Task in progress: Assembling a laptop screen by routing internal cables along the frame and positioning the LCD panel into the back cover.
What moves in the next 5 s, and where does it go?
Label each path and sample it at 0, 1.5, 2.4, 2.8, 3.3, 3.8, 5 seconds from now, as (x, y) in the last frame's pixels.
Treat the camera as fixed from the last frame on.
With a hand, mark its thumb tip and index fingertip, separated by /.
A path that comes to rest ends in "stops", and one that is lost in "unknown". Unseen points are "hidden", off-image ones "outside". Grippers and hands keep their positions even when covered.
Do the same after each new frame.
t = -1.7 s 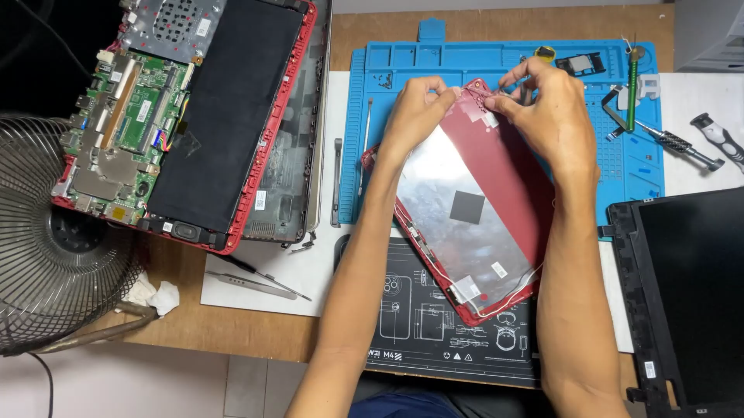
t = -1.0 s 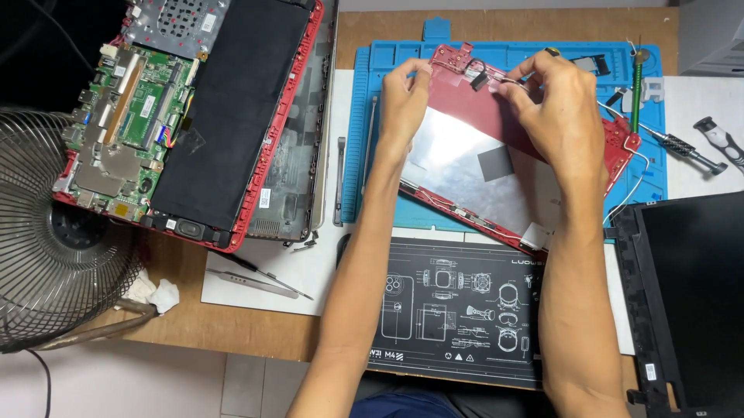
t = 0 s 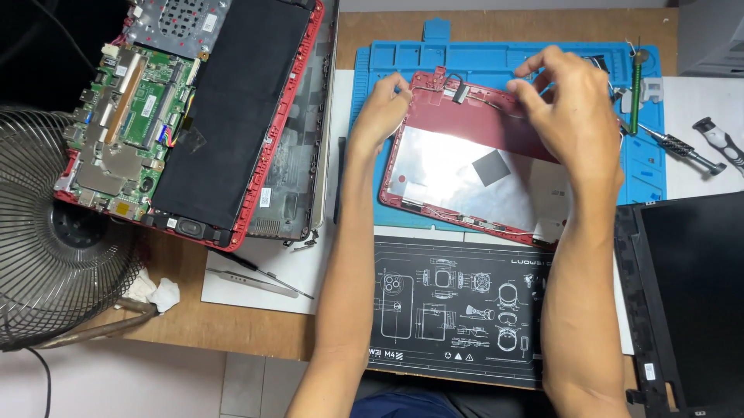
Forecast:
red laptop screen back cover: (486, 160) (488, 181) (491, 182) (490, 183) (490, 183) (490, 184) (493, 189)
thin display cable with black connector: (471, 94) (426, 122) (413, 123) (405, 121) (398, 116) (399, 117) (397, 124)
left hand: (404, 95)/(408, 101) (395, 126)/(405, 107) (394, 128)/(402, 105) (394, 128)/(403, 106) (394, 127)/(403, 107) (387, 129)/(403, 109) (398, 133)/(404, 113)
right hand: (513, 85)/(524, 80) (423, 128)/(423, 122) (410, 127)/(416, 123) (413, 121)/(414, 118) (409, 123)/(410, 116) (406, 126)/(410, 120) (405, 133)/(407, 128)

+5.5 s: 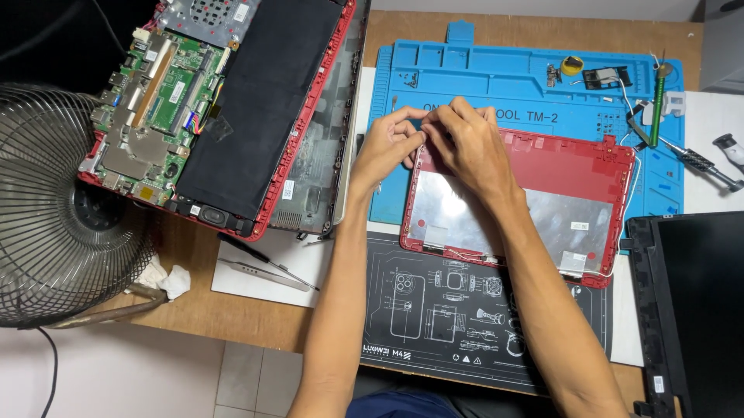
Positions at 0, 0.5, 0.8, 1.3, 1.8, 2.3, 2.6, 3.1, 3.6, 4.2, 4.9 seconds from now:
right hand: (428, 129)/(431, 125) (431, 128)/(434, 125) (431, 132)/(436, 130) (426, 136)/(429, 132) (427, 133)/(429, 128) (429, 133)/(432, 128) (432, 136)/(434, 130) (431, 139)/(434, 136) (433, 142)/(436, 138) stops

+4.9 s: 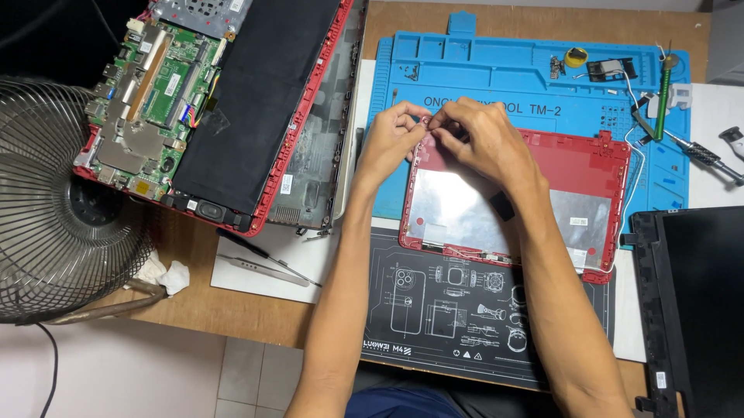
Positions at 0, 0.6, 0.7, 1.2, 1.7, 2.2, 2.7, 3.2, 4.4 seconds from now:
thin display cable with black connector: (430, 124) (442, 119) (442, 119) (444, 124) stops
left hand: (422, 130)/(432, 117) (415, 124)/(426, 111) (414, 125)/(425, 110) (416, 126)/(424, 113) (419, 128)/(427, 123) (419, 138)/(431, 135) stops
right hand: (437, 136)/(438, 130) (447, 127)/(450, 120) (449, 127)/(452, 122) (448, 128)/(451, 125) (448, 130)/(452, 126) (450, 133)/(453, 129) (447, 135)/(451, 129) stops

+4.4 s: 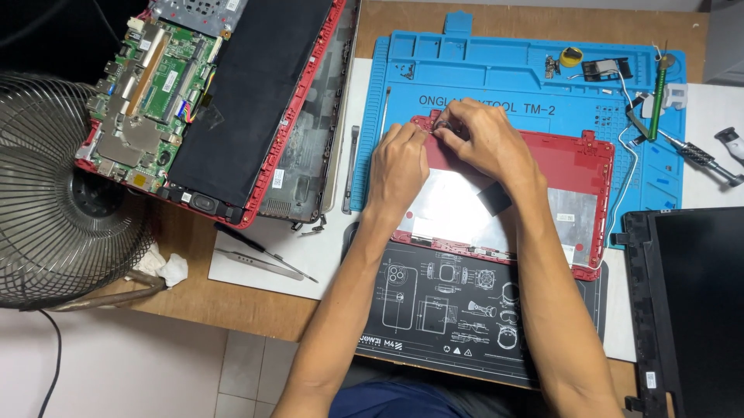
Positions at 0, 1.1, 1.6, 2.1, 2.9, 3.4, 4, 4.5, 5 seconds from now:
right hand: (438, 135)/(446, 131) (444, 124)/(449, 122) (443, 125)/(450, 123) (442, 132)/(453, 130) (447, 113)/(458, 106) (450, 108)/(450, 113) (449, 117)/(447, 115) stops

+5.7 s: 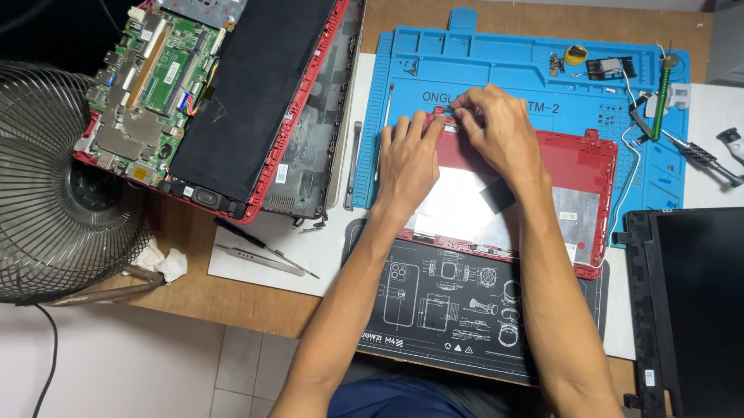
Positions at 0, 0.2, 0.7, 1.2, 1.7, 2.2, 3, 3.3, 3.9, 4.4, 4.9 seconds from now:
right hand: (459, 114)/(456, 111) (459, 115)/(456, 111) (463, 113)/(457, 107) (476, 100)/(474, 93) (452, 128)/(460, 124) (456, 124)/(463, 120) (453, 126)/(461, 123) (457, 125)/(460, 122) (469, 114)/(467, 106) (459, 115)/(467, 105) (465, 135)/(471, 129)

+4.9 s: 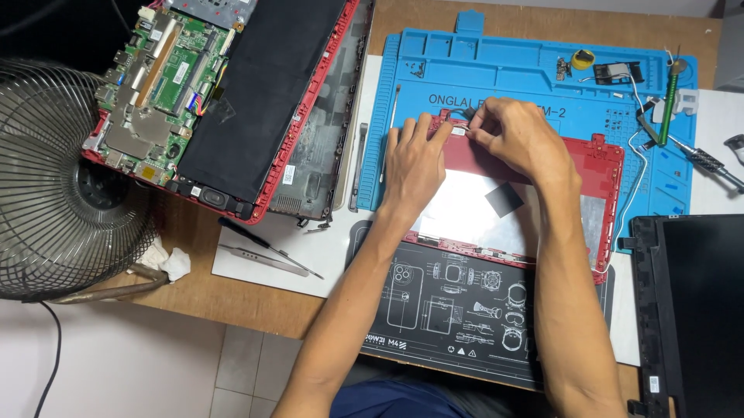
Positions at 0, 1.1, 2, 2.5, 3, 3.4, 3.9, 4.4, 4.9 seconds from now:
left hand: (435, 145)/(449, 129) (435, 143)/(452, 131) (443, 146)/(456, 130) (444, 149)/(459, 129) (438, 148)/(455, 123) (443, 148)/(457, 130) (447, 148)/(463, 129) (448, 149)/(467, 133) (449, 149)/(468, 134)
right hand: (471, 137)/(477, 132) (482, 125)/(485, 125) (481, 123)/(489, 125) (485, 123)/(489, 125) (483, 115)/(489, 119) (486, 120)/(489, 122) (481, 131)/(485, 134) (494, 121)/(498, 122) (499, 123)/(502, 125)

